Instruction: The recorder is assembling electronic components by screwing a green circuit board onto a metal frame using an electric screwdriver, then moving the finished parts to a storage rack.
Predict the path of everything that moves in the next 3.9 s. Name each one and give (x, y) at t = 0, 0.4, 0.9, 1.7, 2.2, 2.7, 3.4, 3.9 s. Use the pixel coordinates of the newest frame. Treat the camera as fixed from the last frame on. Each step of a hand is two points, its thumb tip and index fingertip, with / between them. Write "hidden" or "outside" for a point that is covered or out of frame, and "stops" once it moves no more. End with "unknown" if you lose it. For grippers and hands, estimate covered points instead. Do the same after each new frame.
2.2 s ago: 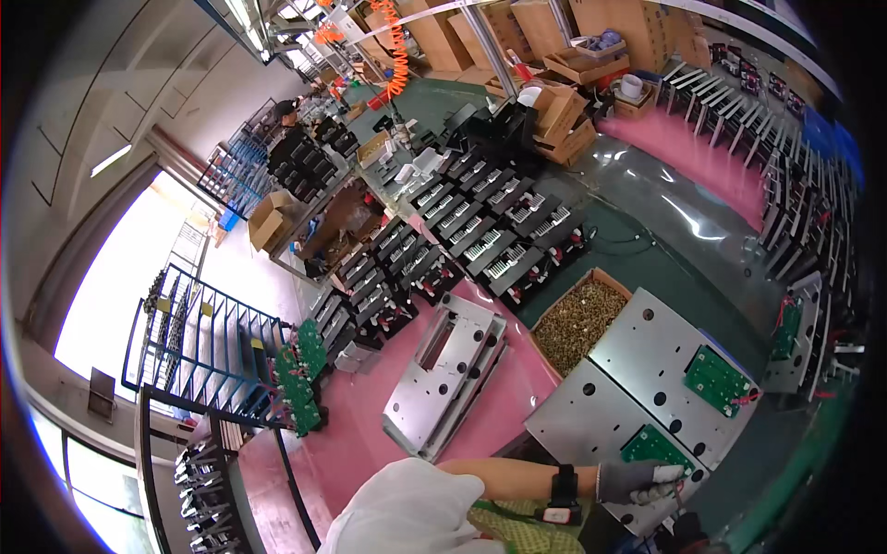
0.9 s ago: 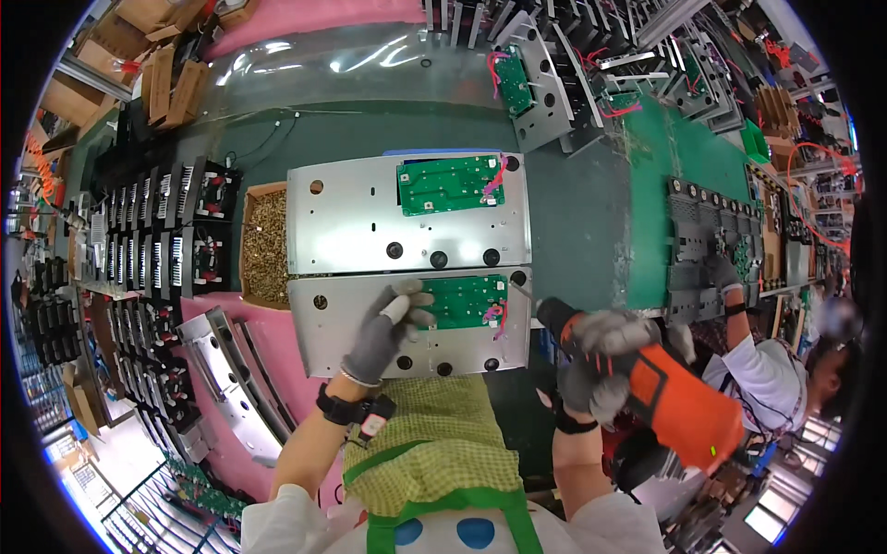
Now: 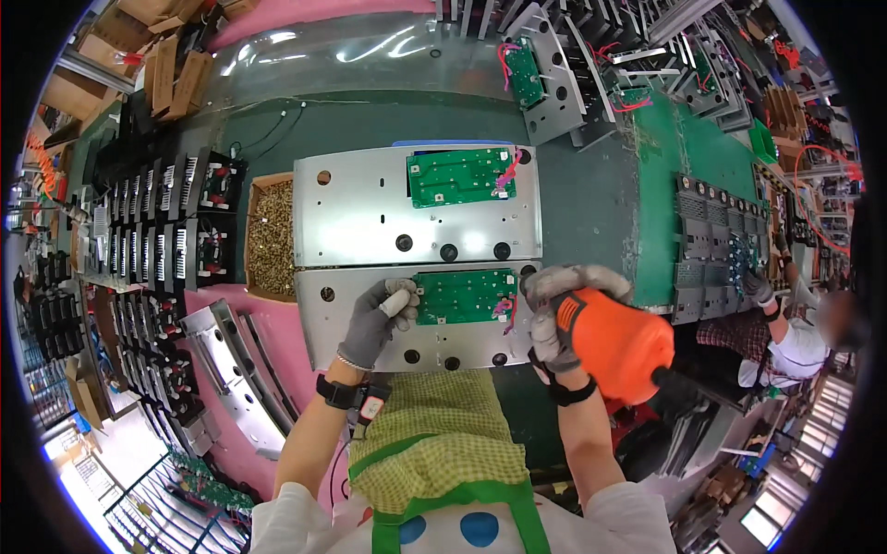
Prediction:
orange electric screwdriver: (607, 337) (663, 439) (683, 414) (651, 190) (668, 194) (644, 176) (632, 178) hidden
left hand: (403, 291)/(413, 290) (442, 298)/(460, 325) (473, 297)/(479, 330) (411, 181)/(407, 167) (410, 177)/(412, 162) (413, 178)/(413, 164) (409, 179)/(413, 160) (431, 176)/(430, 173)
right hand: (549, 302)/(588, 267) (643, 494)/(733, 385) (649, 476)/(738, 368) (608, 195)/(603, 169) (640, 212)/(641, 161) (611, 185)/(624, 150) (580, 190)/(617, 142) (495, 171)/(521, 137)

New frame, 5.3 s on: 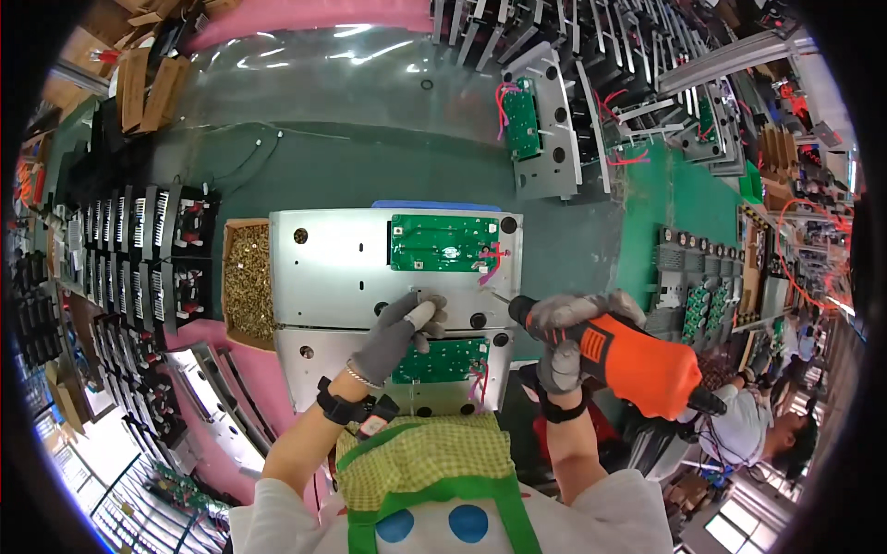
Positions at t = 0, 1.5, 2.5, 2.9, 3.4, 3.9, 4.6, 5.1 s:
orange electric screwdriver: (610, 349) (644, 381) (630, 317) (613, 315) (597, 316) (625, 374) (625, 373) (612, 376)
left hand: (429, 306)/(443, 301) (435, 282)/(432, 282) (395, 237)/(395, 223) (396, 236)/(396, 221) (389, 235)/(389, 219) (410, 279)/(427, 285) (421, 279)/(441, 293) (420, 278)/(442, 302)
right hand: (563, 349)/(621, 295) (629, 399)/(665, 345) (597, 327)/(646, 255) (557, 323)/(615, 256) (531, 318)/(591, 258) (603, 447)/(690, 341) (591, 438)/(605, 373) (613, 426)/(617, 354)

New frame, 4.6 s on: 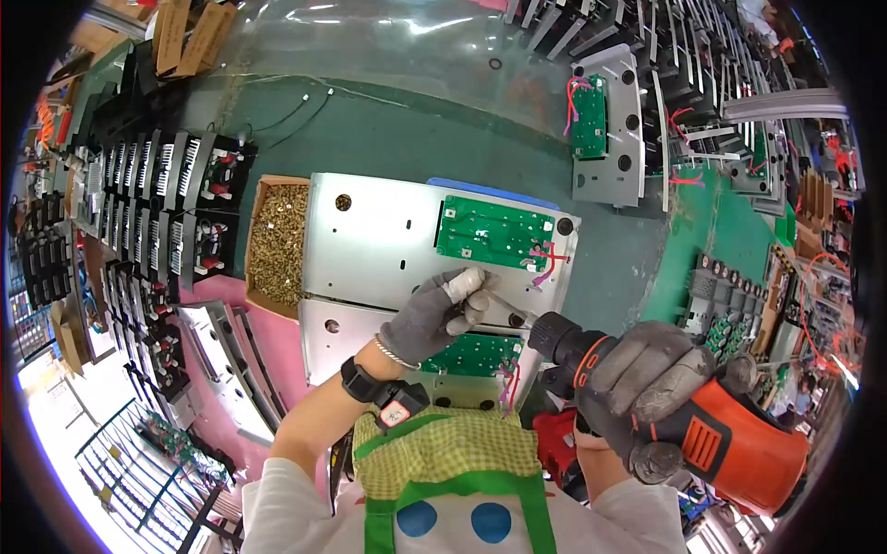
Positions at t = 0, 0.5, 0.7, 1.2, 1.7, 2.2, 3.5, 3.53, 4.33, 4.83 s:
orange electric screwdriver: (679, 413) (673, 416) (683, 398) (702, 269) (687, 241) (696, 332) (559, 180) (554, 180) (526, 188) (566, 352)
left hand: (473, 270)/(490, 287) (472, 270)/(490, 298) (473, 271)/(486, 302) (410, 243)/(431, 229) (402, 238)/(421, 229) (419, 251)/(435, 275) (393, 273)/(410, 271) (392, 272)/(409, 271) (394, 270)/(409, 265) (391, 270)/(412, 285)
right hand: (636, 472)/(660, 408) (662, 465)/(682, 395) (663, 449)/(697, 372) (674, 260)/(716, 211) (635, 227)/(683, 186) (692, 383)/(711, 248) (482, 183)/(530, 107) (469, 183)/(520, 109) (443, 193)/(487, 109) (514, 345)/(571, 249)

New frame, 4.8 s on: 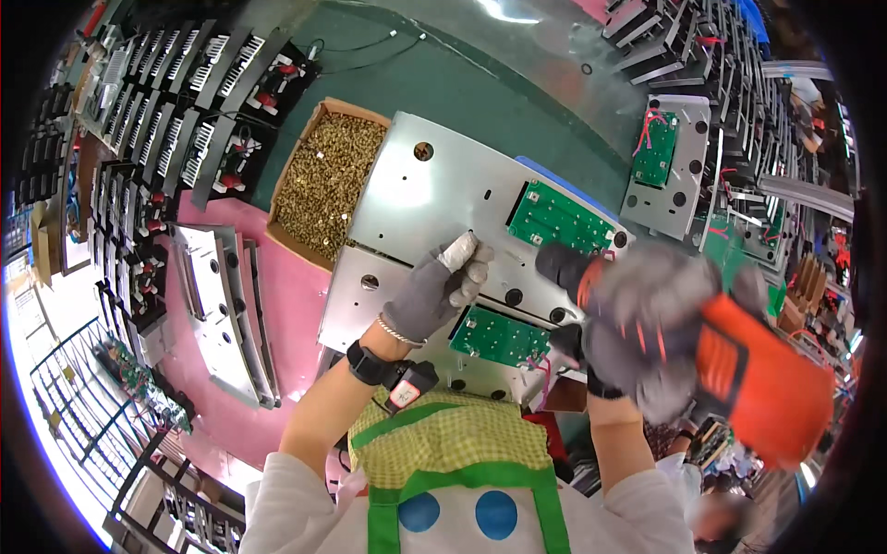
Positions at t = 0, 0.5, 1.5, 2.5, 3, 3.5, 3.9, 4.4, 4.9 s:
orange electric screwdriver: (700, 346) (694, 438) (637, 309) outside (565, 531) (530, 476) (503, 476) outside outside
left hand: (465, 237)/(482, 258) (496, 257)/(512, 292) (449, 294)/(467, 287) (503, 366)/(509, 382) (453, 358)/(469, 360) (444, 357)/(449, 360) (442, 348)/(444, 355) (440, 346)/(448, 372) (450, 348)/(457, 378)
right hand: (660, 336)/(713, 266) (655, 483)/(704, 420) (556, 266)/(606, 206) outside (559, 521)/(533, 472) (505, 447)/(563, 390) (460, 441)/(519, 399) outside/(589, 545) outside/(552, 526)

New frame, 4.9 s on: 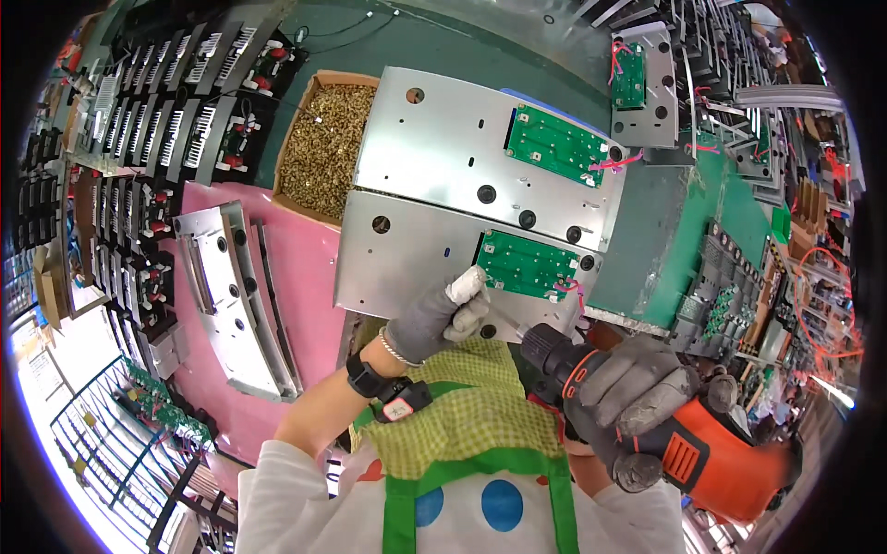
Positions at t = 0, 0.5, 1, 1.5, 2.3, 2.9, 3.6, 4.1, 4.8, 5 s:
orange electric screwdriver: (665, 432) (593, 415) (546, 412) (502, 427) (672, 231) (646, 223) (646, 223) (646, 223) hidden hidden
metal frame with green circuit board: (462, 266) (462, 266) (462, 266) (462, 266) (462, 266) (469, 271) (541, 365) (579, 475) (453, 456) (455, 464)
metal frame with green circuit board: (489, 152) (489, 152) (489, 152) (489, 152) (489, 152) (489, 152) (494, 148) (497, 179) (414, 369) (402, 410)
left hand: (473, 270)/(486, 304) (463, 289)/(482, 305) (467, 297)/(479, 302) (461, 294)/(467, 305) (290, 169)/(282, 150) (481, 192)/(502, 155) (504, 190)/(527, 153) (522, 171)/(501, 140) (411, 467)/(408, 441) (423, 494)/(417, 472)
right hand: (608, 475)/(642, 408) (524, 427)/(609, 359) (476, 416)/(531, 365) (456, 410)/(481, 389) (656, 248)/(670, 237) (570, 288)/(584, 270) (642, 390)/(640, 383) (726, 460)/(717, 423) (529, 425)/(516, 415) (465, 469)/(467, 457)

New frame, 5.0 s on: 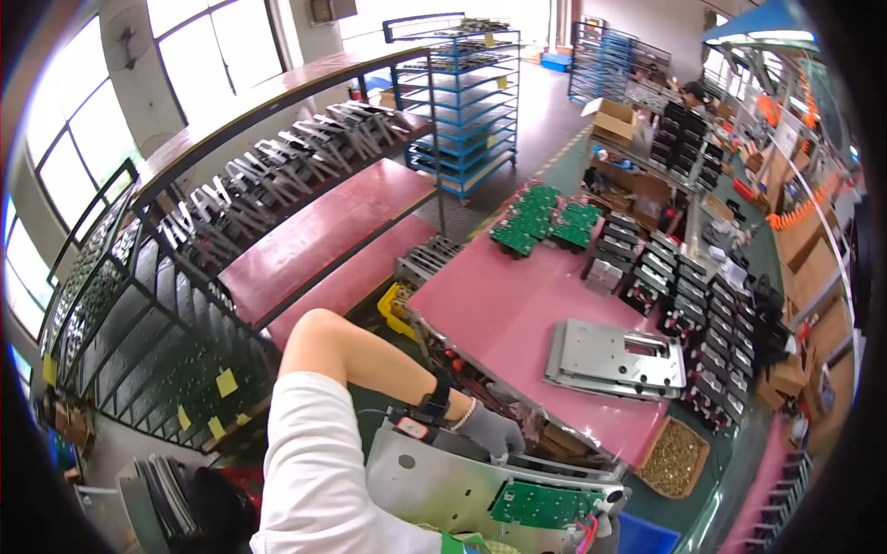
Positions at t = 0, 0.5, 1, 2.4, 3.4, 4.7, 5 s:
metal frame with green circuit board: (492, 492) (389, 447) (301, 355) (328, 221) (446, 118) (442, 120) (431, 135)
metal frame with green circuit board: (554, 467) (427, 391) (342, 322) hidden hidden hidden hidden
left hand: (495, 463)/(507, 462) (359, 431)/(378, 403) (282, 345)/(302, 329) (295, 196)/(300, 201) (285, 112)/(277, 93) stops
right hand: (602, 514)/(587, 515) (483, 404)/(488, 381) (348, 302)/(362, 283) (350, 201)/(334, 213) (434, 104)/(445, 93) (406, 98)/(412, 95) (401, 114)/(407, 112)

